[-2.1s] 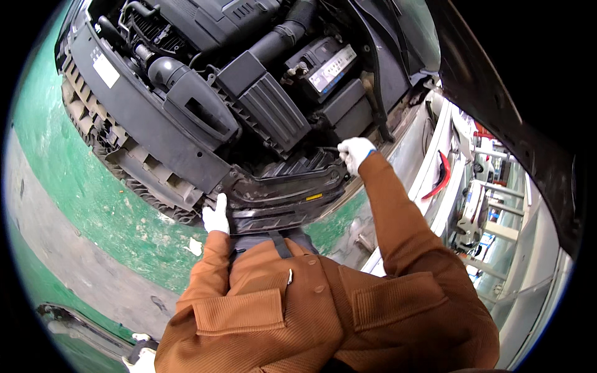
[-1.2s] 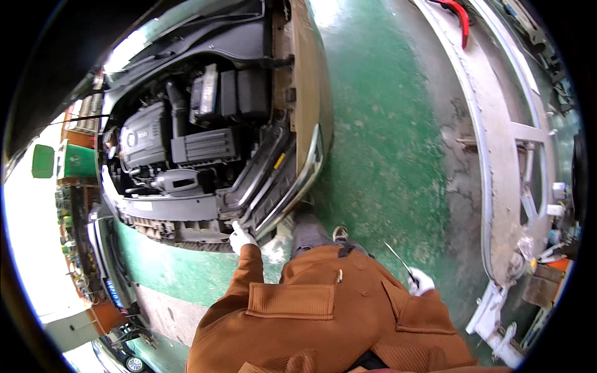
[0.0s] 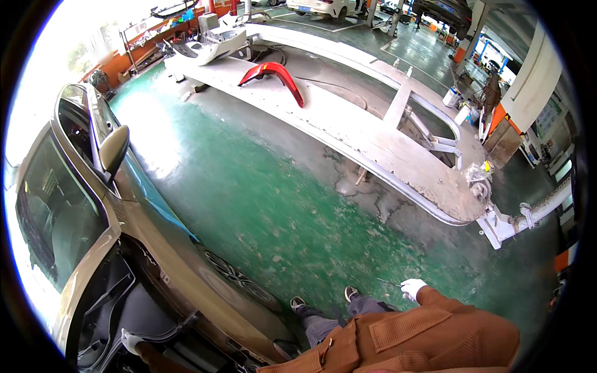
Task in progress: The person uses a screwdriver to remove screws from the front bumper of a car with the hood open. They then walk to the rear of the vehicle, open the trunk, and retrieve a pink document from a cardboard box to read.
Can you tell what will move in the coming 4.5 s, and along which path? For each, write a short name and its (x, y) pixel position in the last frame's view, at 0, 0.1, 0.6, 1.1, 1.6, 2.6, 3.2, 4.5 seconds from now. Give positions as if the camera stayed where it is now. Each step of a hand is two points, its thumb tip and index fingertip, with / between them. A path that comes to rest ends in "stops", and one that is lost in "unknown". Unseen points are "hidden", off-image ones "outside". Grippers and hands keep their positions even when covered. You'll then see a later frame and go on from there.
long screwdriver with black handle: (394, 283) (392, 279) (339, 312) (368, 321) (357, 332) (327, 325) (309, 315) (307, 309)
left hand: (123, 327)/(125, 328) (132, 333)/(133, 330) (294, 331)/(295, 328) (324, 349)/(330, 345) (325, 354)/(328, 351) (301, 342)/(302, 338) (285, 336)/(282, 335) (298, 319)/(297, 315)
right hand: (403, 290)/(400, 286) (398, 283)/(395, 279) (362, 297)/(348, 297) (386, 308)/(376, 310) (371, 319)/(363, 320) (344, 314)/(337, 316) (322, 305)/(313, 307) (317, 293)/(311, 294)

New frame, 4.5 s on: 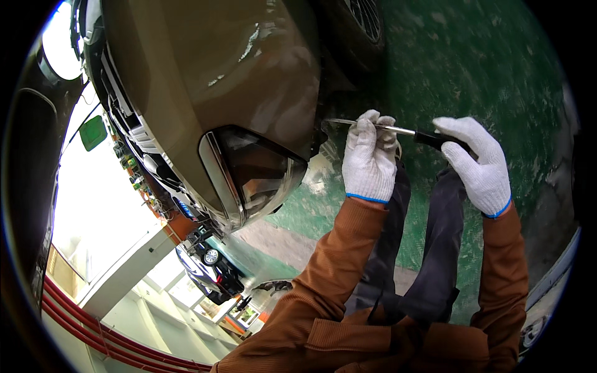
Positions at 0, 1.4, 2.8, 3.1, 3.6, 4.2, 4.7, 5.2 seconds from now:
long screwdriver with black handle: (399, 131) (398, 128) (394, 148) (403, 127) (401, 130) (398, 133) (402, 132) (416, 124)
left hand: (361, 124)/(370, 114) (379, 132)/(387, 125) (178, 107)/(144, 89) (178, 110)/(146, 92) (183, 107)/(146, 90) (180, 106)/(145, 87) (182, 102)/(149, 86) (178, 100)/(149, 84)
right hand: (453, 137)/(443, 119) (452, 124)/(442, 128) (415, 163)/(421, 173) (422, 137)/(433, 128) (418, 146)/(430, 137) (413, 156)/(431, 164) (420, 133)/(436, 142) (436, 147)/(448, 154)

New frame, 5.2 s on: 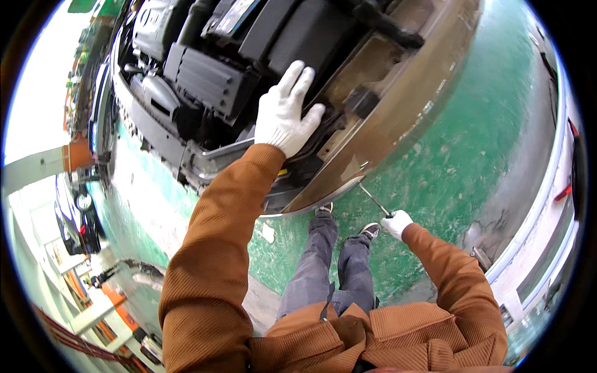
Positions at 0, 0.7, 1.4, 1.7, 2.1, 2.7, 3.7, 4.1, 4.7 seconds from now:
long screwdriver with black handle: (379, 204) (397, 243) (241, 234) (219, 209) (212, 208) (197, 195) (195, 194) (195, 191) (191, 188)
left hand: (318, 108)/(310, 71) (325, 107)/(313, 71) (198, 238)/(201, 232) (169, 245)/(174, 242) (196, 196)/(204, 195) (203, 182)/(210, 184) (205, 177)/(209, 178) (204, 177)/(208, 177) (200, 173)/(204, 173)
right hand: (384, 222)/(387, 228) (396, 263)/(403, 266) (241, 253)/(258, 249) (219, 226)/(232, 227) (205, 223)/(214, 226) (185, 206)/(191, 209) (187, 204)/(192, 209) (185, 200)/(190, 199) (184, 196)/(188, 197)

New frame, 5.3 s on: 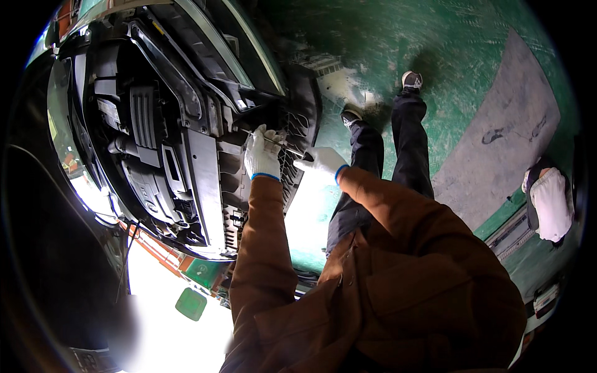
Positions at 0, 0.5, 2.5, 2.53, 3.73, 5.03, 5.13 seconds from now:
left hand: (256, 130)/(263, 126) (257, 130)/(264, 127) (236, 127)/(214, 131) (236, 126)/(215, 130) (236, 128)/(212, 131) stops
right hand: (298, 162)/(307, 162) (298, 161)/(309, 156) (305, 157)/(310, 145) (305, 156)/(310, 144) (301, 160)/(306, 149) (315, 159)/(322, 139) (314, 158)/(322, 137)

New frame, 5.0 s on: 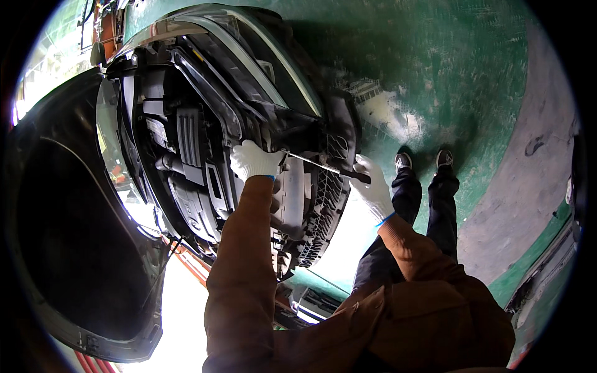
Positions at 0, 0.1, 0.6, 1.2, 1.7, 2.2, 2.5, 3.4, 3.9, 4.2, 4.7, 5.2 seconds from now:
long screwdriver with black handle: (328, 168) (328, 168) (328, 166) (331, 167) (330, 176) (326, 169) (325, 173) (506, 176) (465, 35) (473, 26) outside (144, 34)
left hand: (280, 152)/(252, 152) (279, 152)/(251, 151) (278, 151)/(249, 149) (277, 151)/(248, 150) (278, 151)/(248, 151) (277, 155)/(248, 152) (277, 153)/(249, 150) (283, 154)/(257, 152) (277, 106)/(260, 121) (277, 77)/(255, 99) (271, 84)/(255, 108) (265, 76)/(255, 98)
right hand: (352, 180)/(359, 159) (352, 179)/(359, 157) (356, 173)/(353, 168) (354, 181)/(352, 164) (347, 183)/(342, 187) (337, 181)/(347, 179) (332, 188)/(343, 189) (499, 190)/(499, 196) (476, 62)/(483, 72) (481, 44)/(489, 52) outside (139, 21)/(142, 23)

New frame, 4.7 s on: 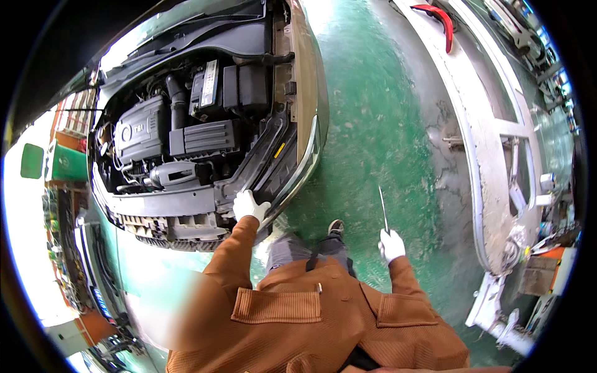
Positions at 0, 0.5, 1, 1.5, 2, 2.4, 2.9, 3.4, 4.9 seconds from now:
long screwdriver with black handle: (385, 217) (310, 107) (303, 100) (302, 93) (291, 91) (290, 93) (292, 86) (271, 113) (269, 119)
left hand: (269, 205)/(250, 194) (274, 206)/(258, 198) (275, 206)/(259, 200) (274, 205)/(258, 198) (275, 178)/(260, 181) (300, 84)/(304, 91) (302, 78)/(307, 91) (280, 103)/(281, 112) (272, 110)/(274, 110)
right hand: (381, 233)/(380, 237) (324, 112)/(322, 105) (314, 101)/(312, 96) (314, 91)/(311, 88) (303, 84)/(297, 85) (290, 90)/(289, 96) (284, 78)/(281, 80) (269, 109)/(275, 114) (254, 119)/(255, 123)

